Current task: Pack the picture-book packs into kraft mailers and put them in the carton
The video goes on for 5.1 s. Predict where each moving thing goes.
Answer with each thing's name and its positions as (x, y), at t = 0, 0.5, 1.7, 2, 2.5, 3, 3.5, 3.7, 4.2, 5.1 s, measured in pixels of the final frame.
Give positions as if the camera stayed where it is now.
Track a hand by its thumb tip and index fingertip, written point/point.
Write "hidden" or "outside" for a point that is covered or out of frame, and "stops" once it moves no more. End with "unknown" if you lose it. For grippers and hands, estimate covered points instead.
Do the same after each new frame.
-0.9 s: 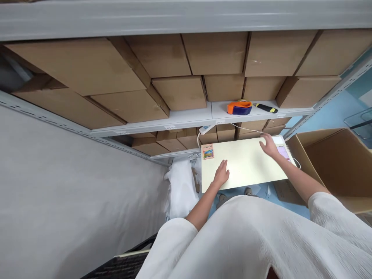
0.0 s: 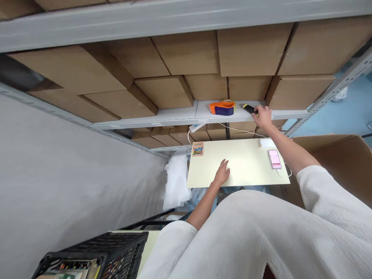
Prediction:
black and yellow utility knife: (251, 109) (262, 157) (263, 164) stops
orange and blue tape dispenser: (221, 109) (221, 109) (221, 109) (221, 109) (223, 111) (246, 149) (250, 161) (251, 161) (251, 160) (256, 160)
left hand: (228, 169)/(229, 161) (232, 173)/(235, 165) (223, 169)/(226, 163) (217, 170)/(220, 163) (220, 171)/(223, 165) (227, 176)/(231, 171) (227, 180)/(230, 174) (228, 179)/(231, 173) (223, 179)/(225, 172) (176, 201)/(176, 191)
right hand: (252, 113)/(253, 109) (261, 161)/(262, 160) (231, 117)/(231, 109) (224, 112)/(225, 107) (228, 120)/(228, 114) (247, 156)/(248, 152) (251, 168)/(251, 165) (251, 168)/(251, 165) (245, 163)/(247, 159) (184, 181)/(184, 177)

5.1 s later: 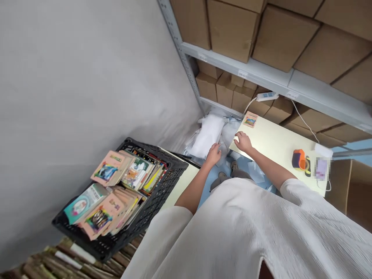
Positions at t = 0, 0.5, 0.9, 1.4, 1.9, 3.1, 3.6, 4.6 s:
thin white foam wrapping sheet: hidden hidden hidden (213, 134) (214, 133) (210, 131) (224, 120) (256, 144)
left hand: (220, 152)/(221, 144) (208, 146)/(207, 142) (207, 145)/(206, 141) (210, 145)/(211, 143) (212, 143)/(213, 141) (210, 140)/(207, 136) (214, 135)/(214, 127) (242, 152)/(248, 147)
right hand: (235, 140)/(234, 136) (221, 132)/(220, 131) (217, 133)/(216, 133) (218, 131)/(218, 132) (218, 129)/(218, 128) (215, 127)/(212, 127) (232, 125)/(229, 123) (266, 156)/(261, 153)

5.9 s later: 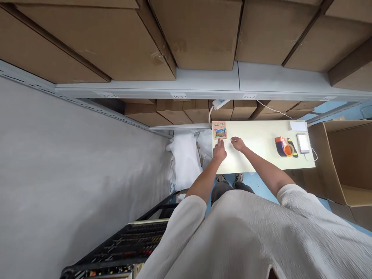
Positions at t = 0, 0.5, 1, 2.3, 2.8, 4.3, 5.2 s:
peach picture-book pack: (220, 130) (219, 130) (219, 129) (250, 149) stops
thin white foam wrapping sheet: (228, 141) (225, 140) (223, 139) (250, 153) (254, 152) (246, 147) (246, 147)
left hand: (224, 151)/(223, 140) (222, 154)/(222, 140) (223, 155)/(224, 141) (245, 162)/(246, 151) (251, 163)/(255, 154) unknown
right hand: (232, 142)/(230, 139) (225, 138)/(227, 135) (223, 135)/(225, 135) (255, 157)/(252, 155) (261, 155)/(263, 152) (247, 157)/(246, 151) (252, 150)/(250, 151)

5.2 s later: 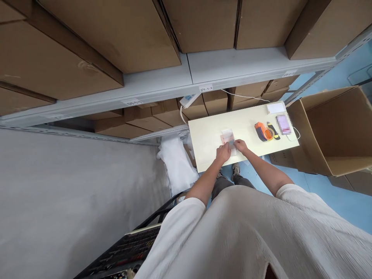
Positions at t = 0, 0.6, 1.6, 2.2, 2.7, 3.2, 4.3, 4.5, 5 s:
peach picture-book pack: (227, 139) (217, 141) (216, 145) (230, 141) (217, 145) (216, 144) (197, 131) stops
thin white foam wrapping sheet: (227, 139) (218, 142) (216, 146) (230, 142) (218, 146) (216, 145) (197, 132) stops
left hand: (230, 149)/(230, 144) (218, 146)/(219, 145) (215, 152)/(214, 145) (231, 150)/(230, 143) (215, 145)/(216, 142) (213, 152)/(213, 148) (202, 148)/(203, 141) stops
right hand: (233, 142)/(233, 142) (222, 140)/(222, 146) (225, 147)/(223, 145) (238, 142)/(239, 140) (226, 142)/(225, 142) (226, 148)/(225, 146) (207, 137)/(208, 133) (207, 137)/(207, 134) (209, 140)/(207, 138)

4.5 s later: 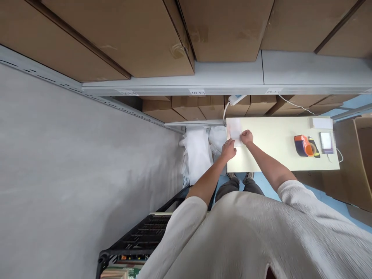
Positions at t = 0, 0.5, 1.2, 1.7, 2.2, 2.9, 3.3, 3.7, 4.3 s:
left hand: (235, 148)/(235, 140) (236, 149)/(236, 142) (250, 160)/(248, 150) (242, 190)/(236, 180) outside/(207, 275) outside outside outside outside
right hand: (241, 136)/(242, 134) (243, 140)/(241, 138) (260, 153)/(256, 151) (249, 175)/(242, 172) (217, 259)/(209, 258) outside outside outside outside

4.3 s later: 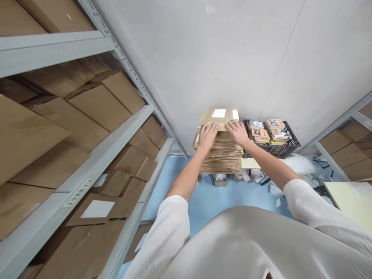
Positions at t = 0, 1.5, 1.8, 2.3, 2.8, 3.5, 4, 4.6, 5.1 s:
kraft mailer with white labels: (220, 119) (270, 127) (313, 142) outside outside outside (371, 219) outside outside
left hand: (214, 133)/(221, 125) (270, 137)/(276, 135) (311, 152)/(319, 151) (365, 192)/outside outside (356, 201)/(368, 210) (356, 217)/(361, 218) (358, 222)/(363, 221) (355, 215)/(361, 215)
right hand: (228, 131)/(222, 124) (284, 140)/(280, 133) (327, 159)/(322, 150) outside outside outside outside outside outside

